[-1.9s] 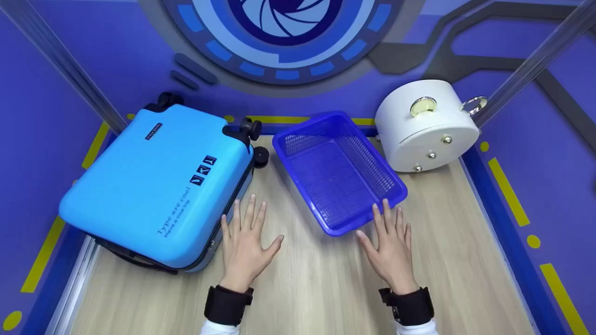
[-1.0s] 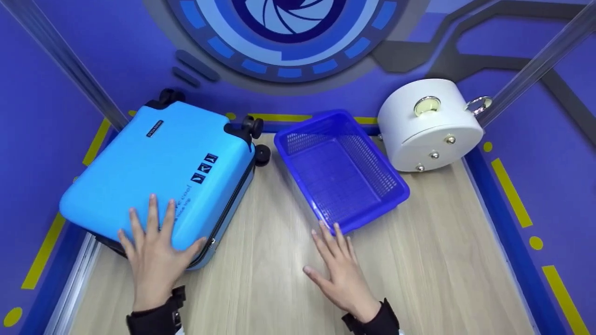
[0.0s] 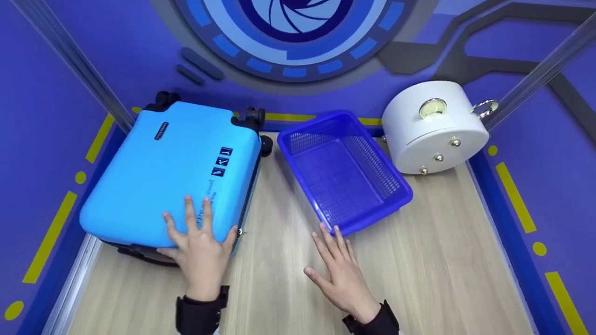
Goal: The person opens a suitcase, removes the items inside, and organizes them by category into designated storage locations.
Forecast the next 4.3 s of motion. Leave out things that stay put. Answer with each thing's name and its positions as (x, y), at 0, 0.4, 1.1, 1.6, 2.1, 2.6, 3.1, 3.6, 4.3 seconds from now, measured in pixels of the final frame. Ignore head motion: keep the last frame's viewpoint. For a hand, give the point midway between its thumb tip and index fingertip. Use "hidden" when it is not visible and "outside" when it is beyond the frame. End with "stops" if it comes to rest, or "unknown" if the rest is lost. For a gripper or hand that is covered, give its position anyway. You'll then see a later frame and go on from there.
light blue hard-shell suitcase: (176, 179) (189, 182) (190, 182) (195, 180) (202, 181) (208, 183) stops
left hand: (227, 217) (252, 224) (229, 230) (239, 226) (252, 221) (262, 218) (264, 218) (248, 223) (210, 228)
right hand: (313, 254) (303, 250) (269, 233) (274, 231) (287, 230) (294, 234) (294, 242) (291, 247) (288, 243)

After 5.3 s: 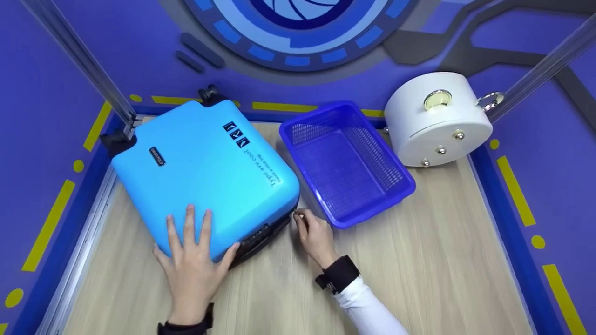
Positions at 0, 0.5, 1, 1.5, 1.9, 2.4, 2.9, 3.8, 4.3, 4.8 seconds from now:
light blue hard-shell suitcase: (206, 176) (206, 177) (208, 177) (219, 173) (219, 174) (219, 176) (212, 175) stops
left hand: (228, 231) (220, 239) (229, 236) (252, 228) (252, 231) (243, 234) (247, 224) (247, 236) (237, 235) (240, 234)
right hand: (299, 217) (286, 230) (285, 230) (293, 228) (289, 232) (289, 232) (291, 216) (279, 241) (274, 251) (278, 250)

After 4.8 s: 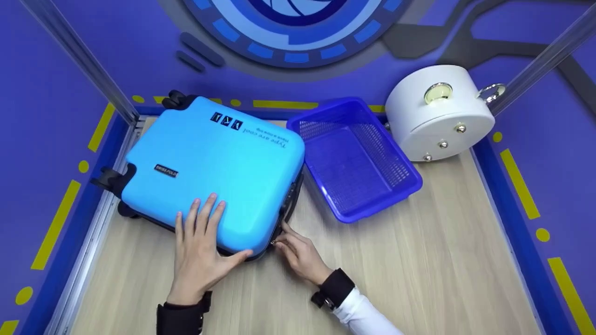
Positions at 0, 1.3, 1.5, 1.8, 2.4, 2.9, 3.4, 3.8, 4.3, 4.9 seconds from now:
left hand: (242, 230) (249, 210) (249, 209) (249, 209) (248, 211) (247, 215) (249, 245) (267, 251) (267, 247) (259, 250)
right hand: (281, 246) (293, 232) (291, 236) (289, 239) (272, 251) (269, 252) (286, 216) (269, 208) (255, 212) (254, 214)

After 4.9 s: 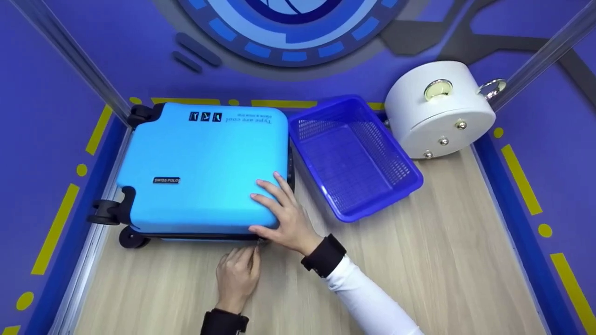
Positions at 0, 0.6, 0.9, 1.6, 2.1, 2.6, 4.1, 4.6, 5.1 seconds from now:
left hand: (261, 251) (234, 254) (212, 254) (179, 253) (186, 259) (222, 259) (215, 255) (190, 263) (186, 264)
right hand: (254, 215) (255, 215) (256, 215) (256, 215) (262, 209) (281, 185) (248, 199) stops

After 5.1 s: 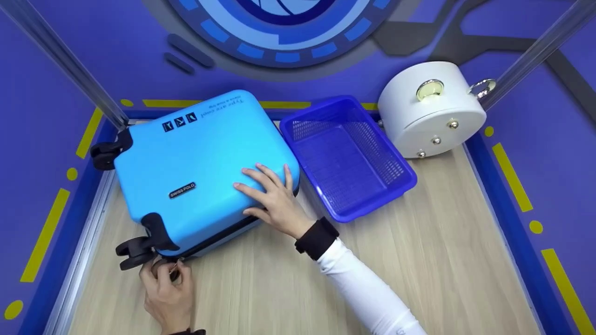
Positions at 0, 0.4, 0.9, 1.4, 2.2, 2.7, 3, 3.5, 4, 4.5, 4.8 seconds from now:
left hand: (182, 268) (170, 270) (179, 275) (227, 270) (255, 258) (248, 261) (241, 260) (231, 266) (198, 260) (162, 251) (154, 245)
right hand: (243, 201) (242, 202) (246, 197) (263, 168) (243, 205) (234, 219) stops

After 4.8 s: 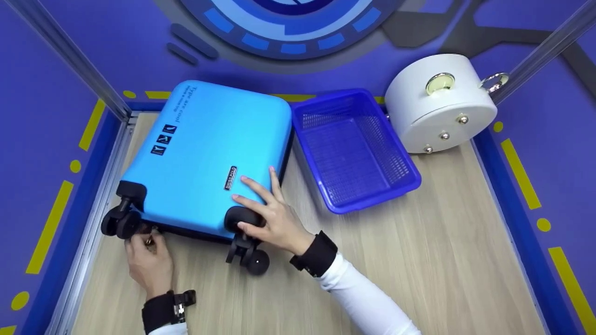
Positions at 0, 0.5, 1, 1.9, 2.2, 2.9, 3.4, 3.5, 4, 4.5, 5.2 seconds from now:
left hand: (158, 238) (150, 234) (145, 227) (187, 264) (181, 262) (162, 254) (148, 233) (148, 231) (130, 232) (164, 222) (260, 218)
right hand: (239, 214) (239, 214) (237, 213) (261, 196) (266, 198) (269, 199) (269, 199) (270, 199) (269, 198) (271, 197) (273, 194)

